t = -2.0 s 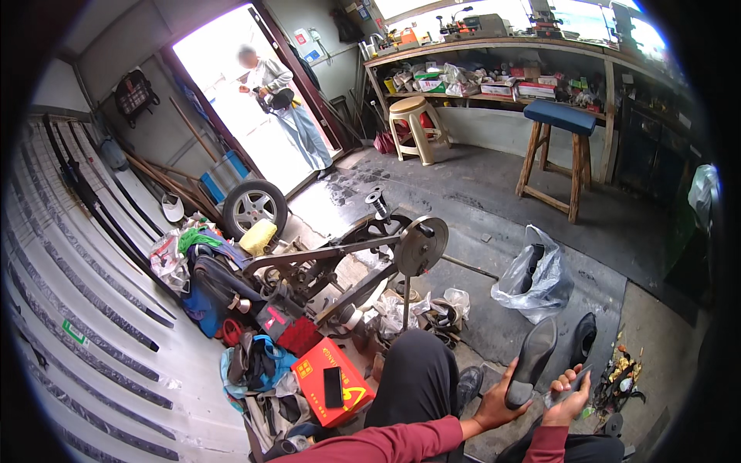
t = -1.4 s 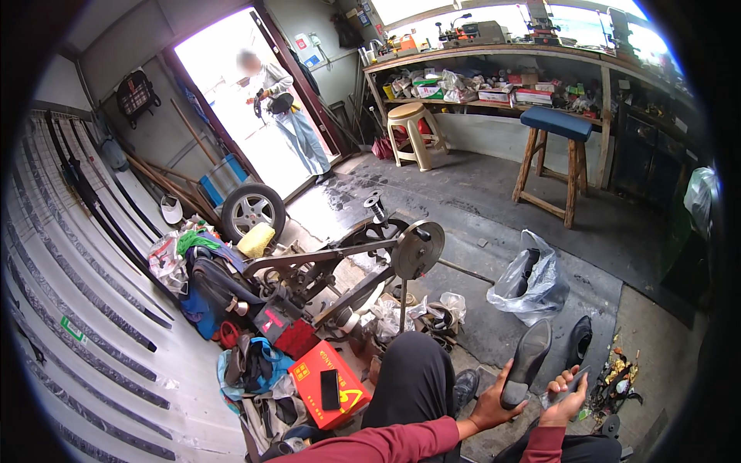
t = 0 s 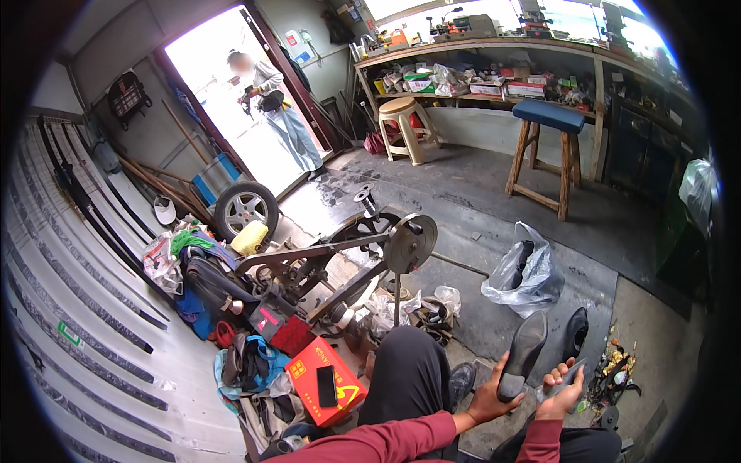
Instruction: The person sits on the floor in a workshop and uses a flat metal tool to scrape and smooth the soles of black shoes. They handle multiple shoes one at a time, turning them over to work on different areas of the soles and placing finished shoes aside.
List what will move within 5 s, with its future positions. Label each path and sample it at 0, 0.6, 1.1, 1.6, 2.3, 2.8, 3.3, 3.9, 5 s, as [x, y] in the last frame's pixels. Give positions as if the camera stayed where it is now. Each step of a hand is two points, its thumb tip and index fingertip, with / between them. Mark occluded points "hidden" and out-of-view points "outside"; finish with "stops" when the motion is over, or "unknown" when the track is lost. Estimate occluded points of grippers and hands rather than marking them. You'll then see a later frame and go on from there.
black heeled lace-up shoe: [523, 354] [524, 354] [524, 354] [523, 354] [514, 353] [510, 346] [491, 339] [499, 339] [495, 334]
flat metal blade: [562, 381] [560, 382] [559, 382] [559, 382] [551, 378] [547, 371] [544, 367] stops
left hand: [522, 393]/[504, 351] [522, 393]/[504, 350] [522, 392]/[504, 350] [521, 394]/[504, 350] [510, 399]/[497, 353] [506, 396]/[486, 353] [475, 398]/[475, 379] [486, 395]/[482, 375] [471, 395]/[474, 387]
right hand: [584, 366]/[574, 358] [583, 366]/[572, 358] [582, 366]/[572, 359] [581, 366]/[570, 359] [573, 366]/[562, 358] [566, 361]/[554, 352] [563, 357]/[547, 348] [564, 354]/[548, 348] [561, 347]/[545, 349]

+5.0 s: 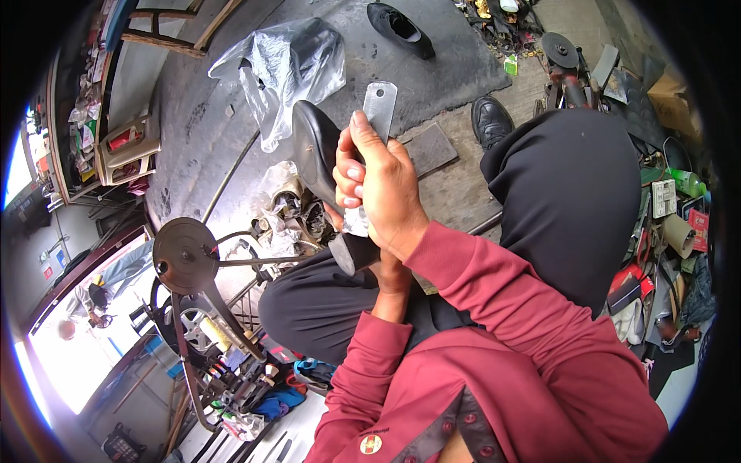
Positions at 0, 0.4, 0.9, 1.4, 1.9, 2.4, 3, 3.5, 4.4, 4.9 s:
black heeled lace-up shoe: [320, 168] [319, 168] [322, 166] [332, 170] [339, 168] [350, 165] [352, 162] [359, 159] [369, 150] [363, 156]
flat metal blade: [369, 159] [368, 158] [370, 158] [369, 156] [372, 157] [396, 155] [369, 160] [399, 159] [400, 169] [377, 174]
left hand: [386, 236]/[385, 213] [385, 237]/[388, 214] [386, 237]/[390, 205] [419, 231]/[364, 211] [422, 213]/[333, 197] [420, 216]/[343, 191] [433, 219]/[344, 189] [420, 211]/[340, 182] [426, 209]/[342, 179] [426, 208]/[356, 178]
right hand: [358, 114]/[342, 148] [356, 114]/[341, 149] [358, 114]/[344, 147] [356, 112]/[347, 156] [366, 112]/[352, 150] [387, 87]/[396, 145] [351, 103]/[369, 156] [397, 72]/[398, 121] [398, 68]/[405, 119] [357, 75]/[373, 126]

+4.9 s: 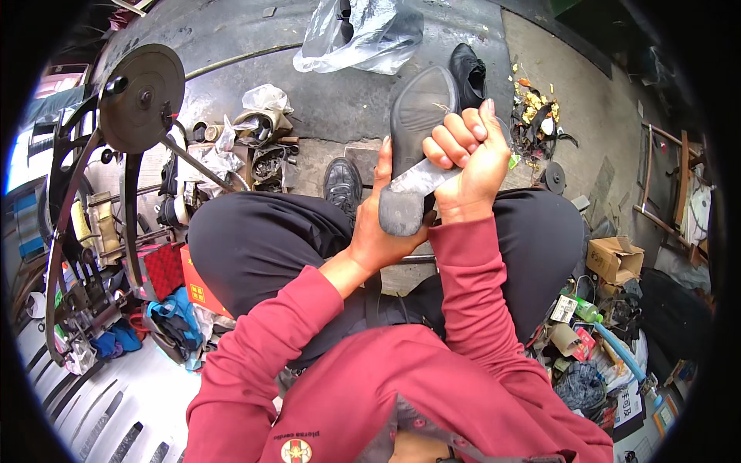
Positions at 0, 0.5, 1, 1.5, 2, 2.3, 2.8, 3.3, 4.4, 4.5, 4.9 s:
black heeled lace-up shoe: [415, 141] [417, 127] [420, 138] [419, 144] [423, 145] [425, 137] [429, 135] [428, 135] [419, 142] [419, 140] [414, 144]
flat metal blade: [445, 166] [439, 165] [467, 170] [465, 174] [471, 186] [475, 182] [473, 183] [470, 188] [606, 218] [616, 222] [679, 209]
left hand: [429, 215]/[395, 153] [428, 204]/[411, 162] [427, 209]/[380, 136] [430, 211]/[383, 136] [431, 224]/[384, 146] [440, 211]/[383, 134] [445, 205]/[387, 128] [437, 211]/[385, 135] [433, 201]/[382, 131] [433, 201]/[382, 131] [432, 205]/[382, 144]
right hand: [500, 100]/[483, 135] [501, 116]/[479, 145] [512, 114]/[501, 143] [494, 114]/[487, 147] [514, 135]/[493, 165] [519, 139]/[486, 166] [515, 128]/[499, 159] [524, 145]/[489, 172] [669, 213]/[641, 221] [681, 220]/[652, 227] unknown

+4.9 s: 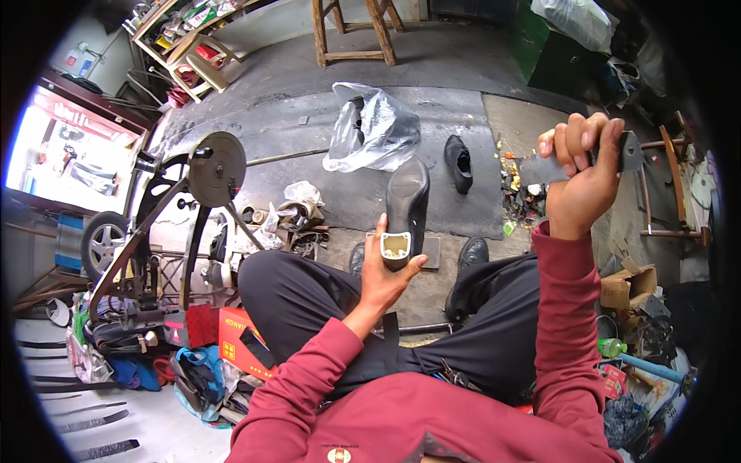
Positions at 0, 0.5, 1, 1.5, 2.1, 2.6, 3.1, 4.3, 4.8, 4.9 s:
black heeled lace-up shoe: [404, 213] [396, 213] [409, 136] [428, 148] [433, 158] stops
flat metal blade: [579, 161] [569, 180] [603, 184] [608, 179] [578, 166] [564, 161] [561, 158] [448, 191] [448, 205] [446, 207]
black leather ankle boot: hidden hidden hidden hidden hidden hidden [355, 137] [367, 171] [362, 174] [361, 179]
left hand: [424, 259]/[382, 216] [410, 240]/[388, 217] [406, 156]/[408, 123] [418, 161]/[428, 158] [412, 168]/[423, 151] [352, 138]/[354, 125] [353, 133]/[353, 130] [314, 189]/[329, 168] [320, 198]/[327, 173] [318, 195]/[327, 175]
right hand: [620, 123]/[589, 149] [604, 144]/[588, 168] [631, 157]/[607, 177] [644, 166]/[619, 179] [615, 136]/[593, 158] [597, 125]/[579, 152] [594, 124]/[575, 147] [409, 191]/[412, 172] [418, 189]/[407, 182] [421, 189]/[408, 184]

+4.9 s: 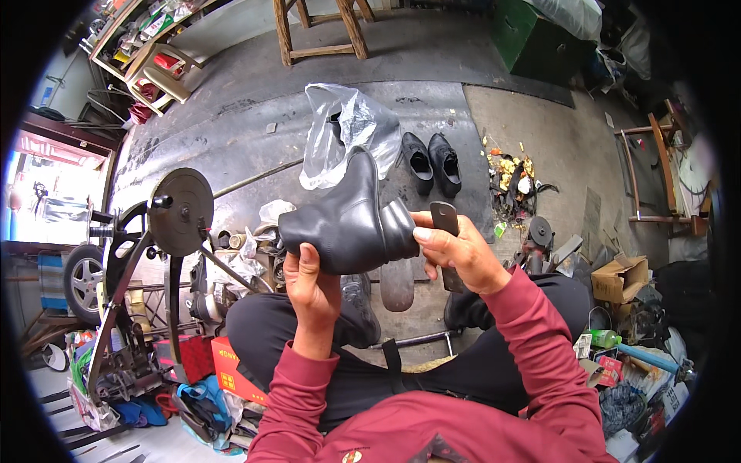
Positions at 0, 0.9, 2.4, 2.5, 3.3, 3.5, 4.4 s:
flat metal blade: [448, 245] [453, 244] [449, 251] [449, 249] [443, 247] [455, 236] [459, 192]
black leather ankle boot: [348, 222] [358, 228] [363, 230] [360, 231] [370, 239] [384, 229] [407, 224]
left hand: [301, 247]/[308, 219] [324, 271]/[316, 235] [378, 266]/[363, 234] [372, 260]/[359, 230] [341, 243]/[357, 226] [368, 253]/[377, 243] [347, 240]/[350, 234]
right hand: [421, 230]/[401, 217] [425, 246]/[405, 225] [416, 263]/[410, 245] [417, 261]/[409, 245] [415, 257]/[403, 226] [436, 215]/[423, 215] [429, 200]/[431, 197]

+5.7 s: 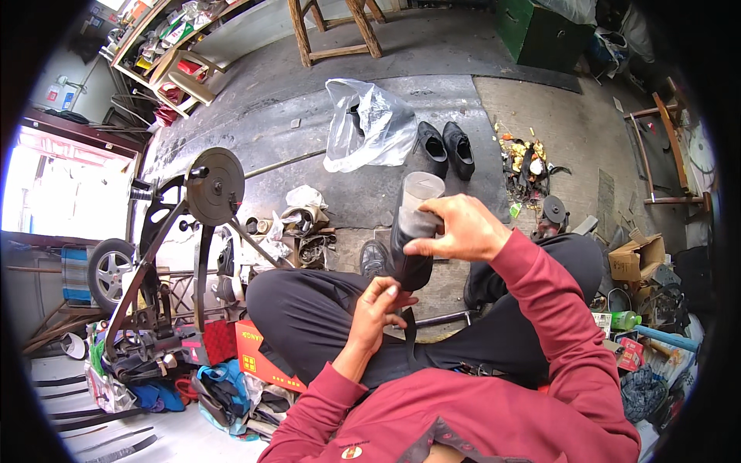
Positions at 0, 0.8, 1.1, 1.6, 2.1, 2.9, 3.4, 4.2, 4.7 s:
flat metal blade: hidden [505, 193] [474, 217] [459, 212] [451, 210] [442, 205] [448, 214] [479, 234] [489, 231]
black leather ankle boot: [415, 229] [406, 202] [400, 213] [383, 214] [380, 215] [403, 211] [403, 214] [421, 220] [424, 220]
left hand: [395, 288]/[399, 283] [440, 241]/[384, 209] [419, 256]/[385, 231] [399, 270]/[395, 250] [395, 272]/[398, 260] [388, 251]/[407, 237] [405, 261]/[384, 229] [440, 274]/[412, 211] [451, 276]/[417, 216]
right hand: [409, 248]/[427, 217] [505, 160]/[494, 156] [499, 186]/[475, 184] [476, 186]/[462, 196] [469, 184]/[455, 194] [466, 178]/[451, 186] [476, 180]/[464, 189] [446, 258]/[461, 224] [480, 235]/[478, 239]

